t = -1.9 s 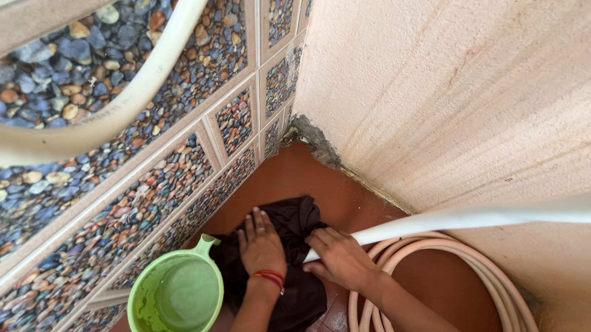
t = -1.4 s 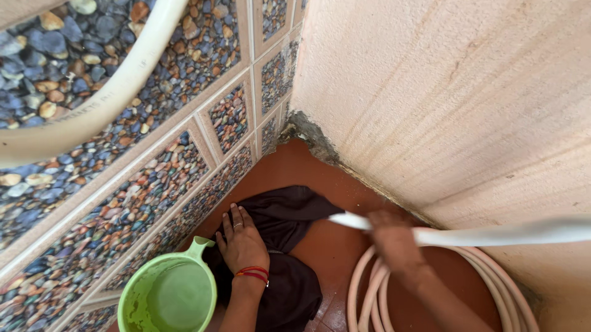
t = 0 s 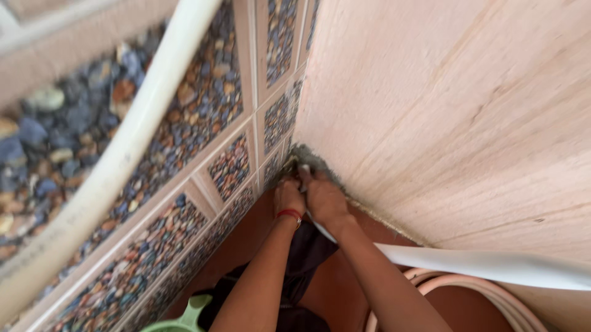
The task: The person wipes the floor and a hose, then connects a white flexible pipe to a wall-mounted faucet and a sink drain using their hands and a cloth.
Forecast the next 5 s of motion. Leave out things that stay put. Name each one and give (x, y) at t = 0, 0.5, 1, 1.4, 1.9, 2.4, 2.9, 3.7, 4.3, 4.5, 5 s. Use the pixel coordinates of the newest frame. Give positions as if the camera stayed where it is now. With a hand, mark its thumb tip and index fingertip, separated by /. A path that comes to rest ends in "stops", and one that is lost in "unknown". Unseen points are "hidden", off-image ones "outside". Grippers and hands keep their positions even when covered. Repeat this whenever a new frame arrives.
white flexible drain pipe: (439, 260) (443, 257) (438, 257) (436, 254) (432, 250) (429, 261) (425, 256) (419, 260) stops
left hand: (303, 191)/(302, 183) (301, 192)/(300, 179) (301, 190)/(299, 175) (299, 188)/(302, 174) (297, 188)/(301, 172) (301, 186)/(304, 173) (294, 185)/(301, 175) (298, 181)/(301, 169) (302, 172)/(302, 164) (299, 176)/(302, 163) (300, 176)/(304, 169)
right hand: (313, 188)/(307, 165) (310, 191)/(301, 168) (310, 189)/(304, 171) (311, 189)/(303, 164) (312, 187)/(310, 163) (302, 186)/(308, 172) (309, 186)/(307, 166) (301, 186)/(311, 180) (300, 197)/(312, 170) stops

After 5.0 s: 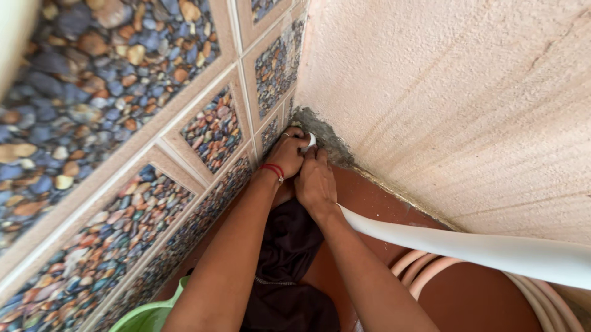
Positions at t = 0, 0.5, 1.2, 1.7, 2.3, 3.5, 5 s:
dark brown cloth: (283, 263) (283, 263) (283, 263) (283, 263) (283, 263) (283, 263) (305, 302)
white flexible drain pipe: (434, 242) (430, 234) (438, 231) (441, 224) (433, 207) (446, 217) (509, 235)
left hand: (303, 152)/(308, 144) (304, 151)/(306, 132) (295, 156)/(294, 160) (299, 157)/(299, 167) (300, 156)/(299, 165) (316, 160)/(324, 175) (309, 157)/(298, 163)
right hand: (304, 175)/(314, 148) (302, 170)/(314, 147) (304, 163)/(313, 158) (303, 162)/(317, 162) (298, 158)/(316, 158) (328, 238)/(326, 204) (328, 289)/(305, 264)

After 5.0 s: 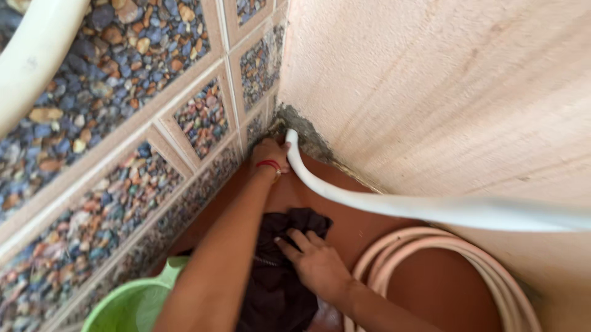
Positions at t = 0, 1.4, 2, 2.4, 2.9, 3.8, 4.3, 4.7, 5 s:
dark brown cloth: (277, 267) (294, 308) (283, 324) (292, 323) (313, 303) outside stops
coiled pink hose: (441, 286) (441, 286) outside outside (458, 318) (404, 309) (415, 310) (436, 307) (432, 310)
left hand: (290, 147)/(281, 152) (285, 303)/(276, 295) (390, 293)/(370, 265) (426, 283)/(420, 263) (406, 250)/(403, 226) (360, 240)/(348, 238) (354, 244)/(339, 245) (368, 244)/(323, 226) outside/(462, 331)
right hand: (300, 260)/(280, 238) (272, 273)/(266, 242) outside/(244, 327) outside/(274, 312) outside/(309, 324) outside outside outside (476, 328)/(471, 322)

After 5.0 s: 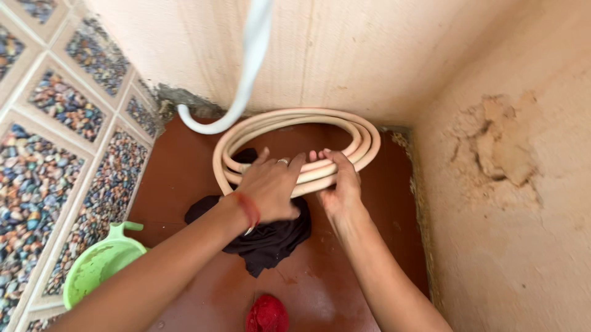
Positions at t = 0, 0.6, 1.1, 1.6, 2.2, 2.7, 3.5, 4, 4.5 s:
dark brown cloth: (259, 232) (259, 232) (291, 187) (388, 166) (385, 227) (302, 213) (375, 195) (286, 237) (361, 208)
coiled pink hose: (295, 155) (285, 141) (288, 127) (294, 132) (284, 140) (287, 145) (286, 149) (288, 151) (302, 159)
left hand: (300, 213)/(304, 150) (279, 174)/(279, 155) (270, 163)/(266, 137) (274, 163)/(269, 141) (278, 165)/(272, 147) (284, 169)/(278, 154) (281, 178)/(281, 153) (290, 176)/(287, 159) (297, 193)/(303, 171)
right hand: (329, 150)/(327, 149) (317, 200)/(311, 191) (259, 182)/(257, 157) (378, 160)/(394, 142) (352, 223)/(383, 188) (263, 213)/(267, 179) (349, 176)/(365, 154) (256, 262)/(241, 226) (357, 181)/(365, 158)

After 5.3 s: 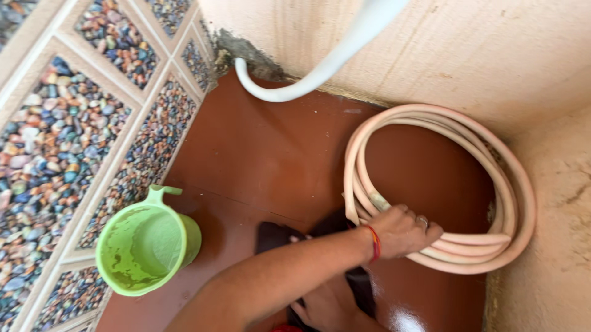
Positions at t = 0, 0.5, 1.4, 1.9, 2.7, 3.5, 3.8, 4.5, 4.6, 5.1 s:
dark brown cloth: (314, 263) (298, 186) (244, 212) (246, 211) (250, 187) (262, 254) (258, 151) (213, 262) (240, 250) (276, 159)
coiled pink hose: (440, 189) (390, 201) stops
green plastic mug: (145, 247) (145, 247) (145, 247) (145, 247) (129, 217) (144, 206) (161, 186) (146, 193) (145, 196) (161, 242)
red mesh scrubber: hidden hidden (85, 253) (71, 267) (68, 241) (97, 222) (120, 193) (107, 203) (109, 206) (134, 244)
left hand: (415, 239)/(425, 227) (322, 275)/(332, 252) (121, 248)/(112, 226) (105, 256)/(82, 252) (94, 238)/(105, 223) (117, 218)/(125, 199) (132, 203)/(139, 184) (122, 206)/(131, 194) (123, 208)/(127, 192) (130, 260)/(126, 240)
right hand: (286, 300)/(283, 253) (279, 191)/(277, 153) (220, 224)/(210, 190) (219, 220)/(216, 180) (218, 180)/(212, 150) (246, 272)/(230, 240) (231, 151)/(232, 115) (188, 277)/(174, 241) (215, 263)/(207, 228) (246, 145)/(259, 112)

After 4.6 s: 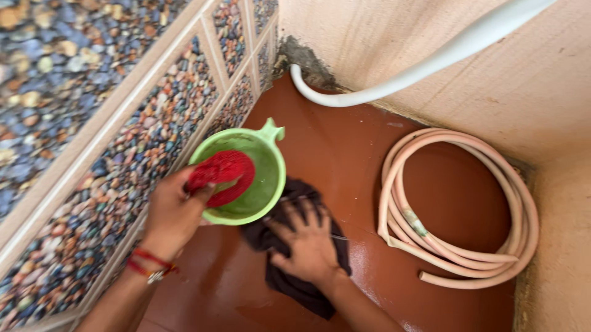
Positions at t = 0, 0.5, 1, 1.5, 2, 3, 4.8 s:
dark brown cloth: (300, 244) (336, 164) (291, 191) (321, 210) (400, 176) hidden outside
white flexible drain pipe: (420, 71) (420, 71) (420, 71) (420, 71) (420, 71) (420, 71) outside
green plastic mug: (238, 176) (213, 230) (215, 207) (229, 184) (232, 165) (235, 140) hidden
red mesh scrubber: (223, 177) (197, 230) (199, 208) (214, 186) (219, 168) (376, 120) hidden
left hand: (213, 185)/(217, 171) (183, 243)/(180, 222) (185, 222)/(187, 202) (204, 192)/(206, 178) (213, 174)/(213, 167) (371, 120)/(365, 105) unknown
right hand: (274, 254)/(270, 219) (311, 146)/(327, 118) (253, 209)/(254, 180) (374, 180)/(367, 167) (481, 99)/(471, 123) unknown

